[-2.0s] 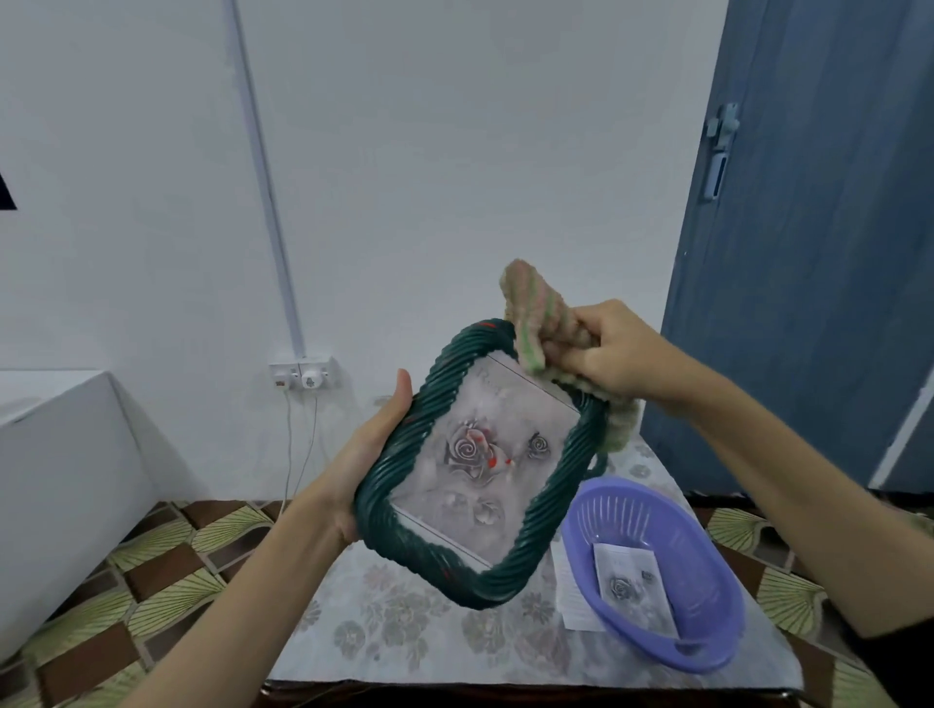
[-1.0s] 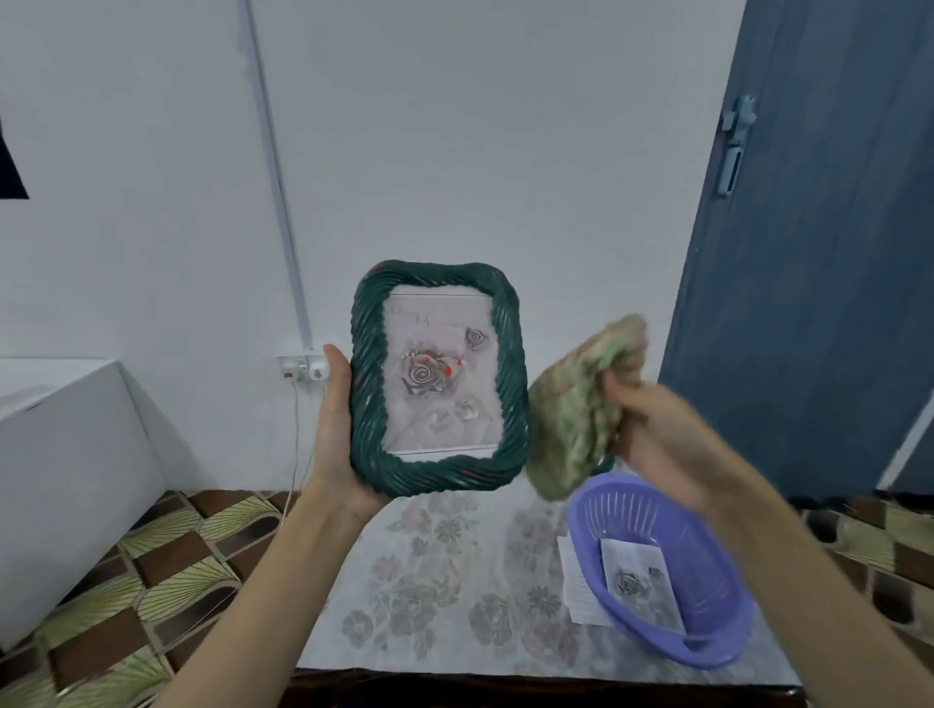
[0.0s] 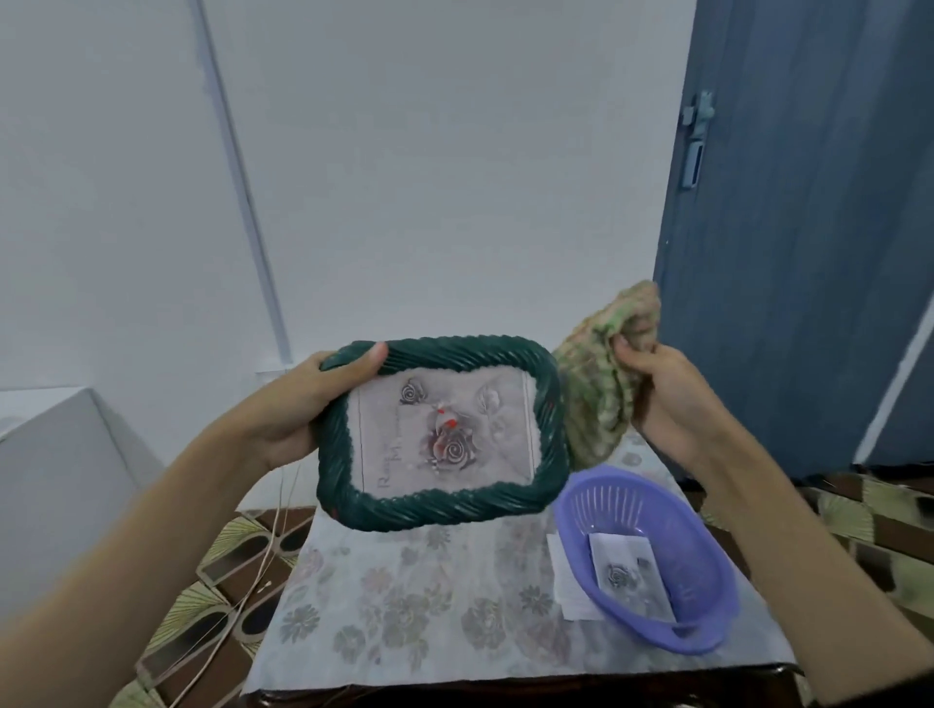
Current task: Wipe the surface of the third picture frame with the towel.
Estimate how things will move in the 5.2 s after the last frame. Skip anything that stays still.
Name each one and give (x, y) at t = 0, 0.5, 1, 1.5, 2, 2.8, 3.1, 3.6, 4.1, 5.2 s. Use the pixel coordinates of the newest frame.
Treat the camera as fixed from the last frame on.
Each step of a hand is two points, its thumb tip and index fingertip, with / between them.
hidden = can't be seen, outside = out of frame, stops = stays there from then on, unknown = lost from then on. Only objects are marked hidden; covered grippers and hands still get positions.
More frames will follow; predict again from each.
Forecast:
green picture frame with rose print: (442, 432) (459, 418) (449, 414) (453, 421) (465, 423) (459, 427) (461, 437) (455, 434) (451, 426) (460, 423)
green and pink checked towel: (603, 375) (579, 407) (604, 391) (574, 410) (600, 420) (594, 372) (597, 388) (596, 380) (588, 398) (594, 446)
left hand: (391, 371)/(420, 377) (408, 358)/(427, 365) (397, 370)/(413, 361) (421, 368)/(426, 368) (421, 373)/(428, 374) (422, 359)/(428, 368) (427, 371)/(426, 376) (414, 363)/(425, 370) (409, 361)/(420, 365) (423, 366)/(426, 368)
right hand: (603, 338)/(583, 335) (549, 357)/(542, 371) (597, 346)/(571, 358) (549, 382)/(553, 400) (581, 357)/(564, 369) (565, 385)/(567, 383) (571, 383)/(575, 397) (554, 408)/(552, 391) (560, 405)/(553, 392) (560, 414)/(557, 393)

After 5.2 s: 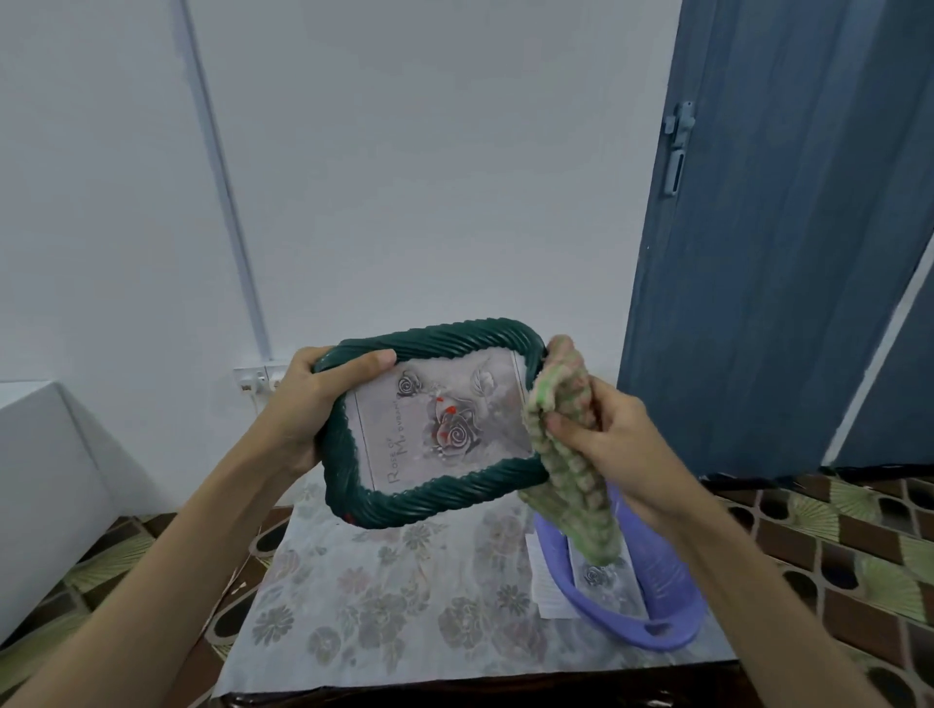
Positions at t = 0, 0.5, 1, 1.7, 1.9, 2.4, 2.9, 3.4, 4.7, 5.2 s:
green picture frame with rose print: (436, 422) (438, 427) (435, 455) (461, 388) (453, 394) (429, 414) (425, 421) (424, 423) (450, 452) (460, 467)
green and pink checked towel: (569, 447) (568, 448) (574, 401) (560, 436) (552, 435) (577, 448) (528, 512) (524, 502) (555, 483) (566, 489)
left hand: (400, 364)/(403, 367) (398, 367)/(402, 365) (455, 378)/(451, 394) (416, 331)/(411, 369) (409, 342)/(413, 371) (379, 369)/(396, 383) (373, 392)/(375, 432) (369, 398)/(383, 428) (394, 412)/(402, 441) (403, 424)/(412, 454)
right hand: (537, 415)/(534, 393) (542, 398)/(548, 388) (549, 343)/(549, 350) (553, 356)/(536, 371) (535, 375)/(535, 365) (603, 396)/(575, 382) (533, 437)/(519, 437) (521, 454)/(513, 444) (533, 424)/(524, 434) (548, 428)/(539, 438)

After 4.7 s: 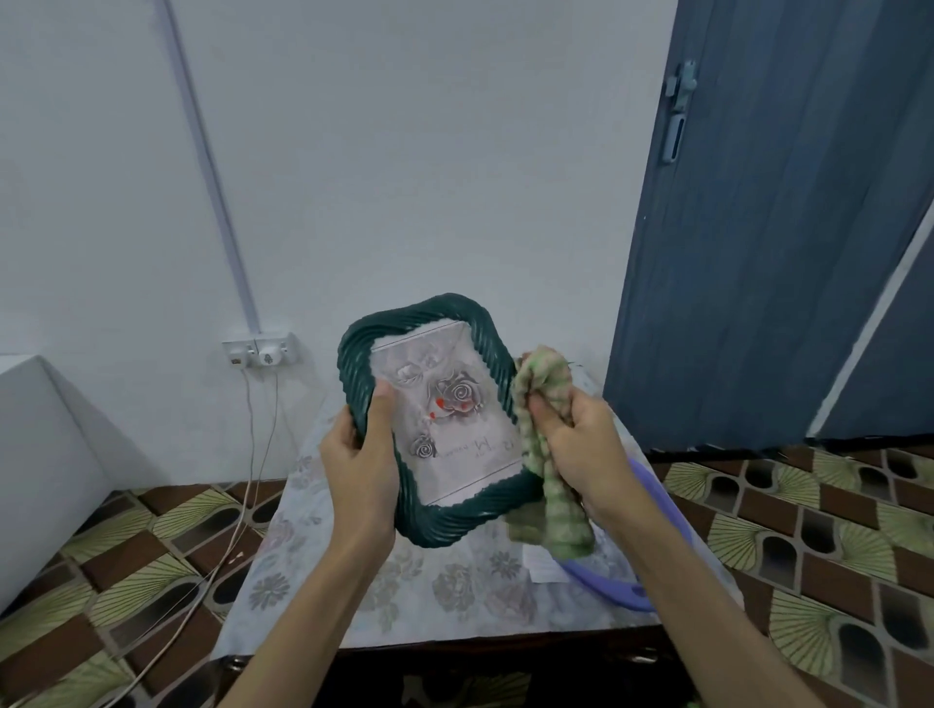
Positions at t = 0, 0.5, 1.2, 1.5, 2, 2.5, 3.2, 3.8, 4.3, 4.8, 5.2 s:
green picture frame with rose print: (442, 419) (452, 434) (435, 423) (448, 421) (445, 411) (466, 423) (455, 462) (451, 491) (461, 509) (461, 530) (467, 479)
green and pink checked towel: (547, 450) (558, 455) (528, 414) (569, 413) (561, 415) (559, 367) (556, 353) (577, 376) (565, 404) (533, 419) (567, 434)
left hand: (384, 379)/(392, 408) (393, 391)/(403, 422) (376, 372)/(392, 397) (388, 379)/(405, 398) (429, 383)/(415, 379) (436, 378)/(431, 399) (443, 408)/(416, 419) (442, 426)/(417, 434) (457, 414)/(440, 436) (490, 435)/(439, 453) (418, 434)/(428, 432)
right hand: (526, 391)/(517, 401) (541, 395)/(532, 405) (509, 423)/(504, 402) (564, 381)/(540, 390) (542, 404)/(525, 393) (530, 374)/(528, 362) (535, 334)/(536, 333) (560, 353)/(550, 348) (537, 370)/(530, 387) (483, 381)/(496, 364) (564, 396)/(554, 398)

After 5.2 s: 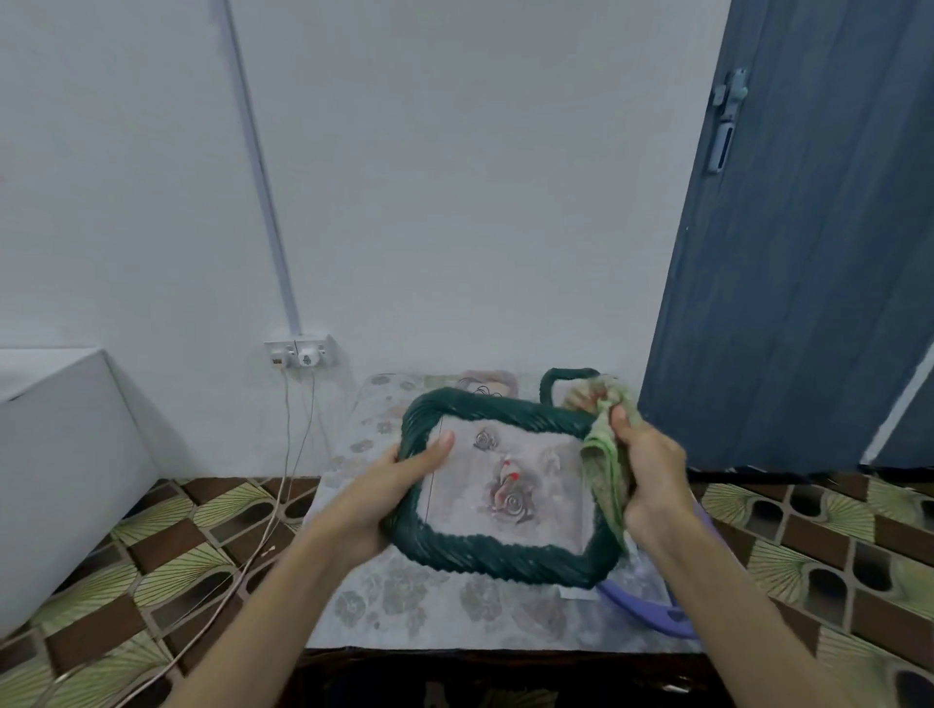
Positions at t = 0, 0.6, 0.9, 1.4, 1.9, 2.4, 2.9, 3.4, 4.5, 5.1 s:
green picture frame with rose print: (504, 489) (507, 542) (512, 517) (510, 491) (498, 518) (489, 495) (484, 480) (475, 478) stops
green and pink checked towel: (606, 448) (577, 477) (580, 466) (602, 454) (572, 428) (612, 396) (520, 457) (566, 515) (559, 451) (490, 443)
left hand: (458, 442)/(466, 440) (490, 445)/(492, 478) (450, 401)/(487, 424) (422, 403)/(476, 409) (452, 386)/(483, 409) (420, 383)/(476, 408) (424, 374)/(486, 393) (409, 377)/(459, 389) (397, 380)/(463, 394) (400, 376)/(481, 407)
right hand: (604, 410)/(594, 412) (535, 447)/(536, 432) (550, 422)/(552, 420) (592, 405)/(585, 407) (543, 380)/(543, 383) (608, 354)/(611, 353) (535, 457)/(503, 420) (531, 496)/(520, 475) (530, 451)/(542, 397) (454, 477)/(446, 392)

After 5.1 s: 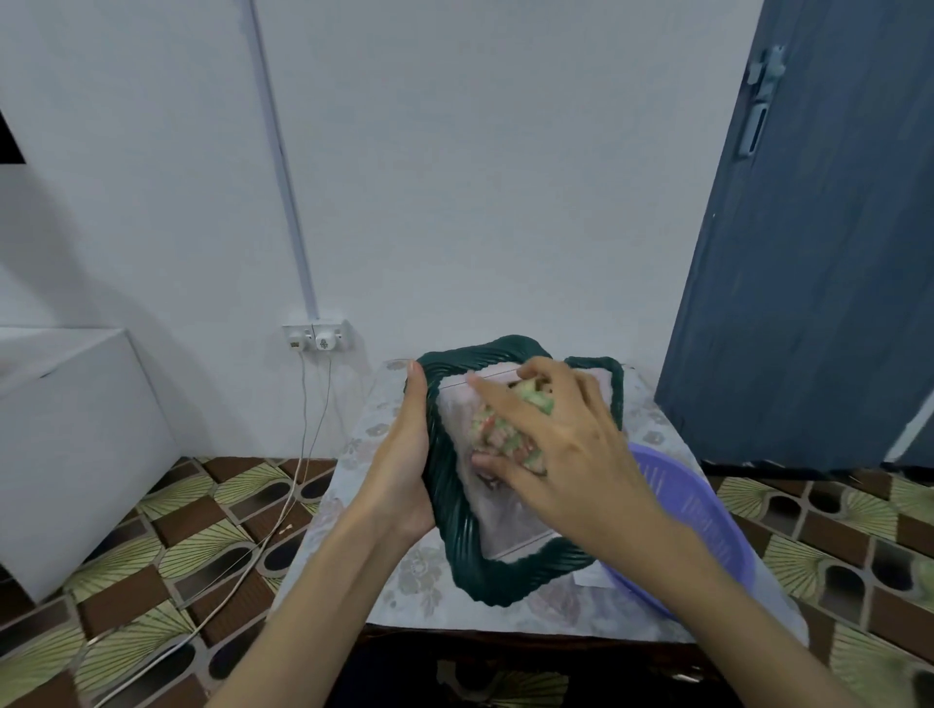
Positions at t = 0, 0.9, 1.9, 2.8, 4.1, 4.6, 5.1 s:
green picture frame with rose print: (499, 467) (474, 477) (479, 503) (475, 522) (518, 518) (506, 525) (483, 511)
green and pink checked towel: (515, 428) (522, 503) (475, 481) (484, 504) (520, 452) (522, 470) (488, 527)
left hand: (424, 358)/(505, 392) (406, 374)/(466, 389) (405, 404)/(473, 424) (422, 409)/(468, 438) (435, 403)/(484, 424) (430, 411)/(472, 435) (418, 418)/(462, 446)
right hand: (479, 460)/(472, 376) (527, 479)/(491, 448) (506, 481)/(469, 461) (479, 529)/(455, 488) (507, 429)/(524, 438) (511, 432)/(527, 435) (482, 495)/(496, 489)

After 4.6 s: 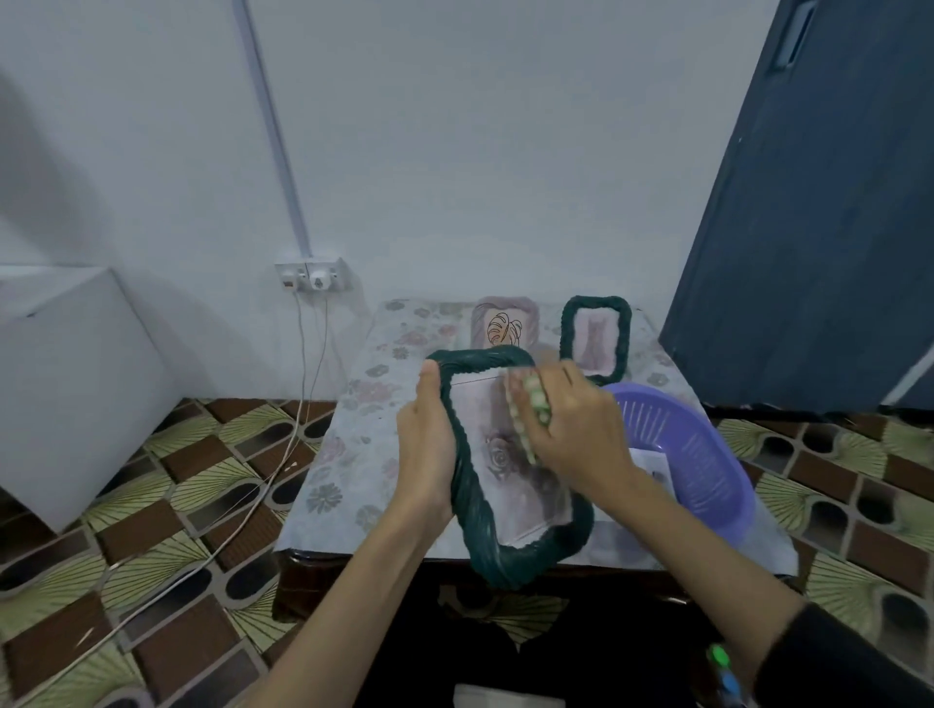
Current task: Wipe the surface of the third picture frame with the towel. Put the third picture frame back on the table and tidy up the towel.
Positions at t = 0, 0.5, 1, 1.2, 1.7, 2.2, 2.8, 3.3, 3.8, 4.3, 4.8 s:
green picture frame with rose print: (511, 463) (487, 449) (492, 458) (457, 447) (426, 439) (365, 394) (350, 384) (408, 398) (414, 319) (418, 319) (413, 330)
green and pink checked towel: (528, 409) (491, 465) (488, 401) (467, 448) (428, 405) (411, 431) (483, 464) (489, 425) stops
left hand: (431, 345)/(476, 371) (417, 353)/(465, 382) (415, 355)/(465, 379) (381, 349)/(425, 357) (355, 357)/(396, 369) (323, 336)/(338, 368) (319, 336)/(321, 357) (394, 356)/(403, 387) (380, 280)/(407, 293) (395, 284)/(413, 296) (381, 304)/(396, 318)
right hand: (518, 368)/(534, 372) (486, 433)/(500, 427) (479, 365)/(497, 371) (458, 416)/(471, 409) (415, 385)/(429, 382) (397, 414)/(411, 411) (466, 455)/(482, 432) (433, 410)/(425, 402) (436, 335)/(437, 328) (436, 330)/(446, 327) (429, 342)/(442, 347)

